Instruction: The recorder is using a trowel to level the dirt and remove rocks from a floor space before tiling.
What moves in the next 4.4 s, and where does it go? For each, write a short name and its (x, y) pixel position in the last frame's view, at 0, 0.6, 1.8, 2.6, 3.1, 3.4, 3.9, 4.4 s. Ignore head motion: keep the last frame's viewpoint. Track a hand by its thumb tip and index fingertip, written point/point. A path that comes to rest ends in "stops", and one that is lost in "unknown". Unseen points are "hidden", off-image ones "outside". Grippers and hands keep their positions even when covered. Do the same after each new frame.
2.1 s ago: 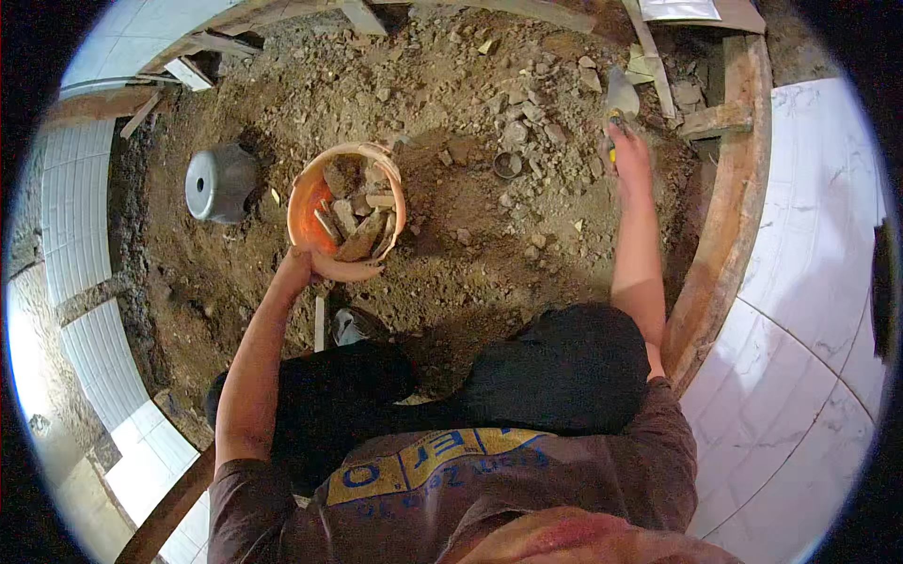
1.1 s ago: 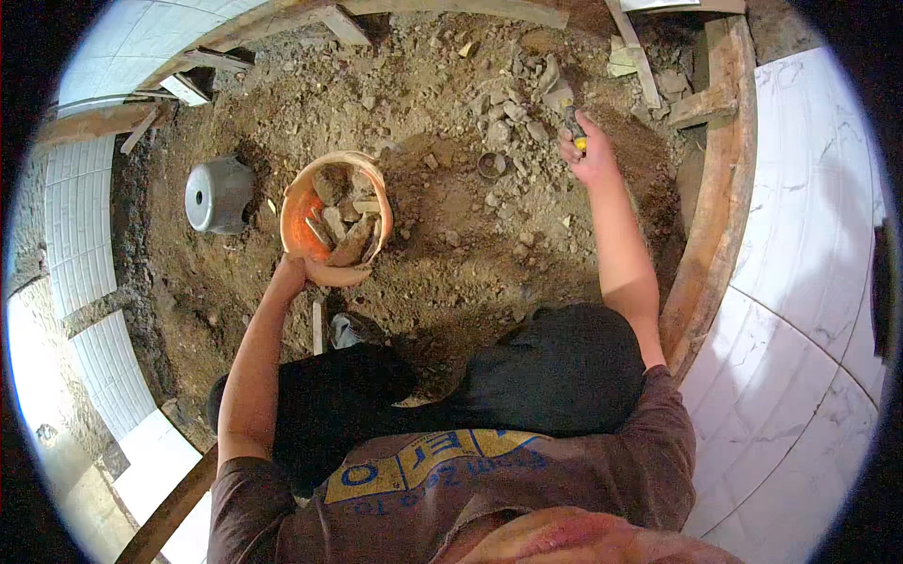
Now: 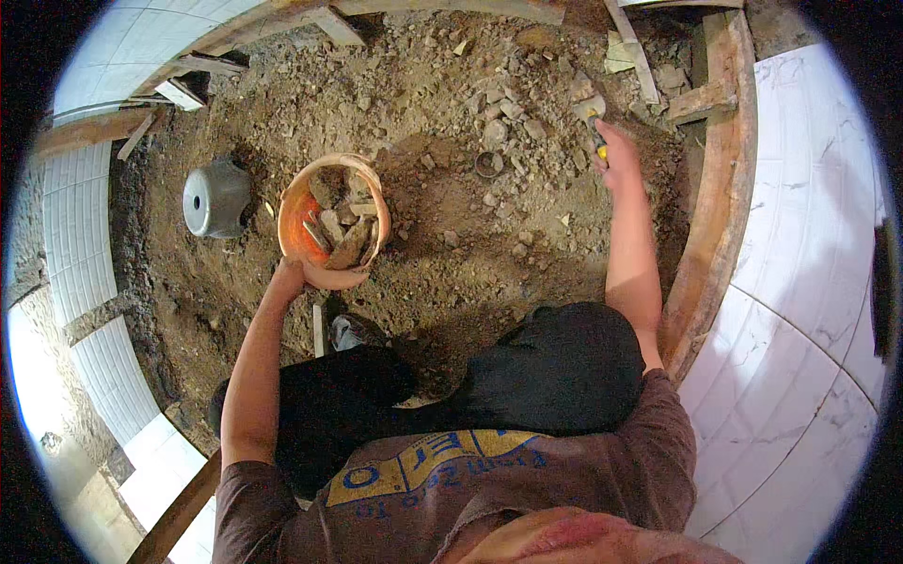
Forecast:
trowel with yellow and black handle: (593, 117) (553, 99) (536, 131) (506, 140) (445, 160) (484, 193) (488, 173) (513, 211)
orange plastic bucket: (334, 220) (326, 229) (318, 233) (325, 229) (320, 234) (324, 227) stops
left hand: (299, 254)/(310, 258) (300, 274)/(308, 273) (295, 282)/(298, 275) (292, 259)/(306, 261) (289, 274)/(296, 274) (296, 260)/(306, 263) stops
right hand: (602, 122)/(596, 126) (567, 100)/(564, 111) (535, 159)/(548, 148) (521, 157)/(511, 152) (461, 192)/(457, 180) (502, 199)/(497, 209) (505, 186)/(492, 184) (530, 214)/(522, 217)

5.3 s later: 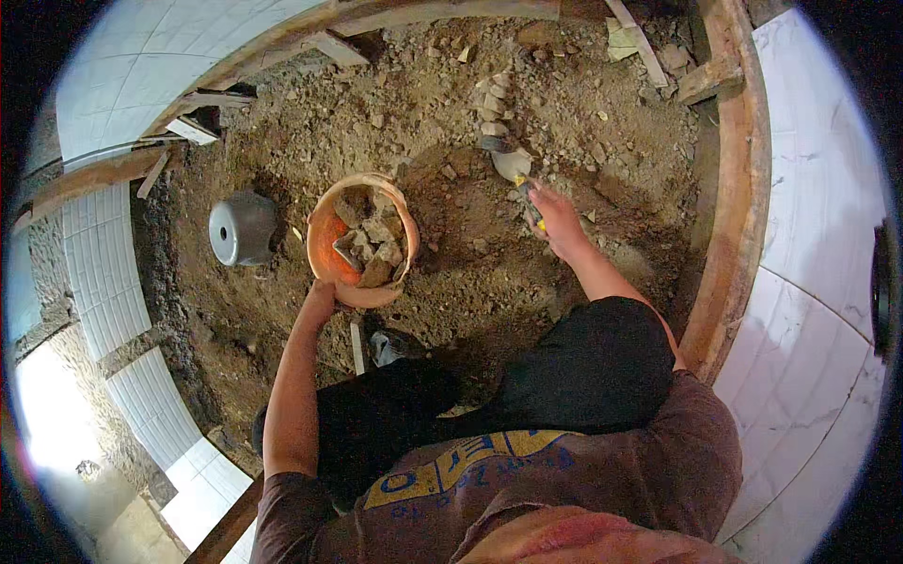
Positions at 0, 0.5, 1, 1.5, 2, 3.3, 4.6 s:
trowel with yellow and black handle: (521, 179) (438, 211) (525, 99) (502, 148) (494, 153) (435, 200) (492, 208)
short dark pipe ring: (494, 144) (379, 207) (367, 247) stops
left hand: (335, 275)/(345, 272) (334, 276)/(347, 278) (329, 290)/(338, 293) (332, 272)/(344, 278) stops
right hand: (533, 194)/(530, 182) (465, 242)/(452, 207) (529, 138)/(533, 108) (513, 187)/(509, 158) (508, 193)/(501, 163) (462, 244)/(447, 214) (499, 249)/(498, 224)

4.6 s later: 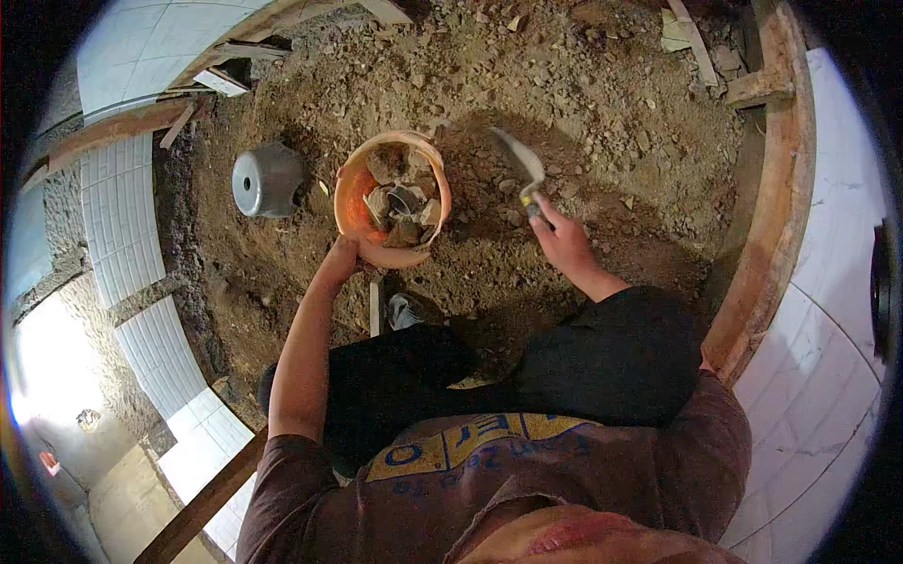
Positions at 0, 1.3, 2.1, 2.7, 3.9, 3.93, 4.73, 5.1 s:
trowel with yellow and black handle: (531, 180) (498, 196) (514, 175) (605, 170) (653, 182) (666, 189) (655, 144) (695, 158)
orange plastic bucket: (392, 197) (393, 197) (381, 202) (374, 202) (380, 203) (385, 198) stops
left hand: (360, 233)/(370, 235) (368, 231)/(373, 233) (357, 243)/(359, 249) (344, 243)/(345, 238) (348, 237)/(356, 238) (352, 233)/(359, 236) (360, 228)/(370, 231) (362, 231)/(365, 229)
right hand: (534, 224)/(535, 198) (512, 212)/(507, 193) (534, 207)/(532, 179) (610, 197)/(609, 170) (636, 221)/(643, 205) (650, 220)/(652, 210) (662, 172)/(658, 171) (698, 174)/(691, 175)

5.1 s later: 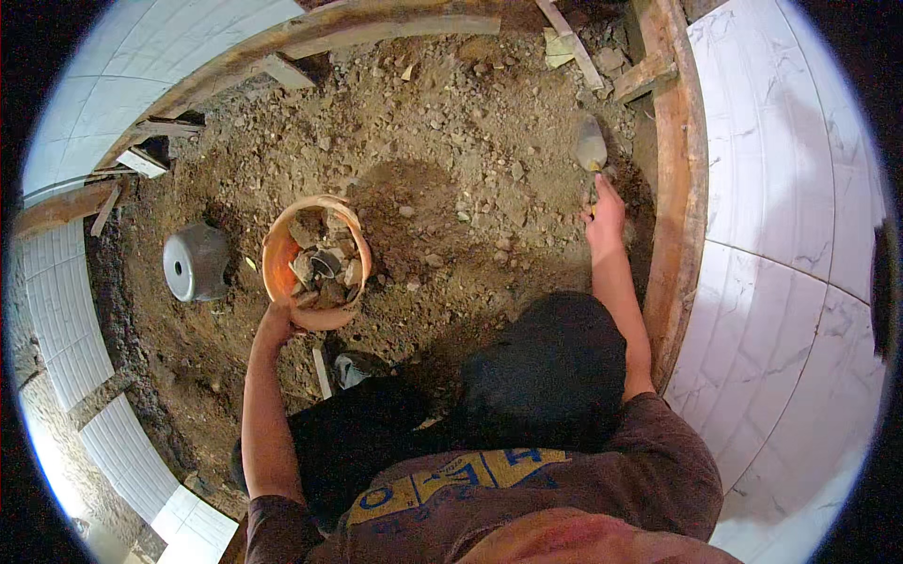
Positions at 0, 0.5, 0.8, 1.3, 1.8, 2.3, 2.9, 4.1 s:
trowel with yellow and black handle: (594, 159) (590, 145) (495, 109) (553, 106) (512, 118) (545, 63) (517, 71) (463, 83)
orange plastic bucket: (316, 261) (323, 253) (320, 258) (330, 250) (329, 250) (336, 238) (324, 257) (315, 268)
left hand: (295, 297)/(298, 295) (308, 327)/(301, 309) (298, 297)/(303, 295) (308, 303)/(306, 301) (309, 305)/(300, 299) (309, 304)/(300, 294) (304, 305)/(298, 302) (293, 303)/(294, 301)
right hand: (599, 173)/(593, 176) (585, 170)/(587, 154) (513, 137)/(508, 110) (564, 111)/(569, 105) (530, 155)/(526, 131) (548, 89)/(555, 75) (528, 108)/(525, 88) (512, 120)/(489, 100)

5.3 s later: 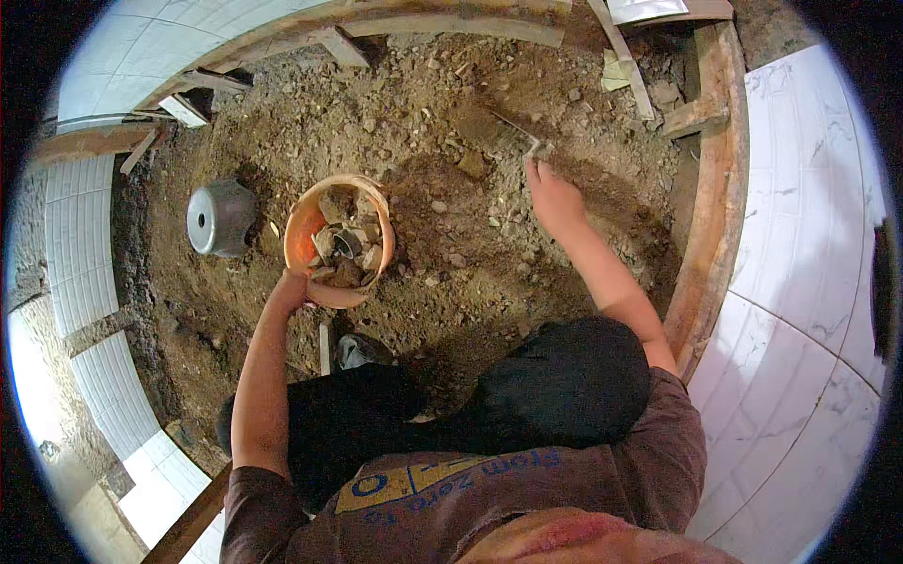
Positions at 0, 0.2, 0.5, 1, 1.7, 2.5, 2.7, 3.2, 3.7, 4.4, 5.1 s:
trowel with yellow and black handle: (531, 142) (555, 105) (522, 155) (509, 151) (481, 131) (569, 156) (452, 131) (396, 154) (596, 139) (538, 140) (545, 135)
orange plastic bucket: (340, 240) (325, 253) (345, 234) (343, 230) (344, 242) (349, 246) (351, 246) (349, 248) (344, 250) (352, 240) (342, 242)
left hand: (308, 272)/(314, 270) (307, 283)/(307, 281) (316, 266)/(322, 262) (316, 271)/(317, 268) (329, 266)/(336, 263) (334, 298)/(343, 294) (335, 296)/(339, 288) (333, 297)/(345, 295) (330, 300)/(332, 294) (320, 289)/(322, 291) (296, 293)/(286, 290)
right hand: (546, 180)/(537, 156) (570, 169)/(564, 137) (538, 195)/(525, 167) (524, 193)/(517, 168) (479, 177)/(479, 145) (543, 199)/(562, 168) (451, 183)/(452, 152) (426, 185)/(407, 165) (599, 171)/(601, 153) (544, 174)/(537, 152) (561, 175)/(553, 157)

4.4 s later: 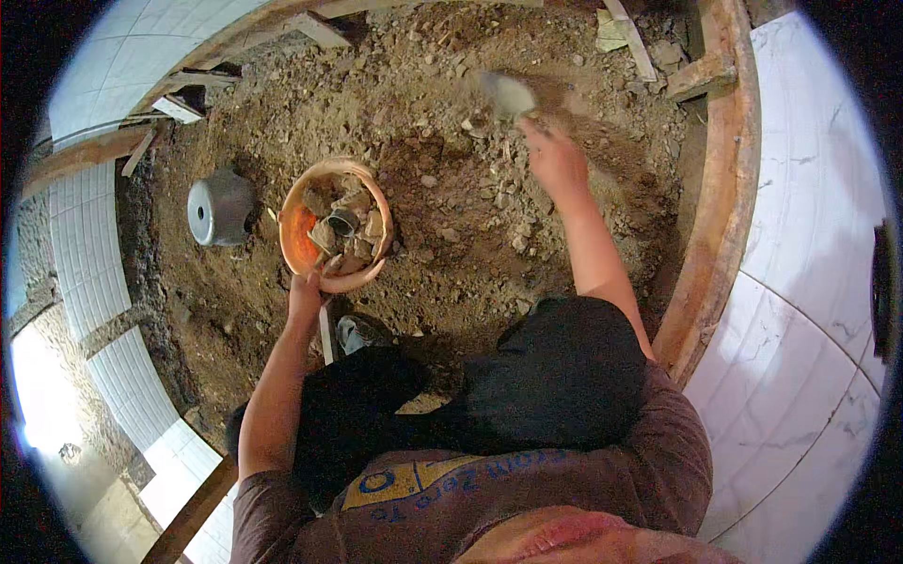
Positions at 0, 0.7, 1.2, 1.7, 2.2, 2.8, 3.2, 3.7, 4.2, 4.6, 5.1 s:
trowel with yellow and black handle: (515, 104) (520, 98) (520, 155) (453, 237) (436, 354) outside hidden hidden (144, 317) (120, 223) (72, 210)
left hand: (307, 276)/(311, 277) (280, 283)/(273, 281) (300, 327)/(286, 286) (304, 349)/(294, 319) (342, 371)/(347, 357) outside/(229, 554) outside unknown
right hand: (525, 139)/(515, 117) (541, 139)/(531, 120) (550, 196)/(536, 167) (504, 313)/(498, 243) (455, 381)/(466, 344) outside unknown

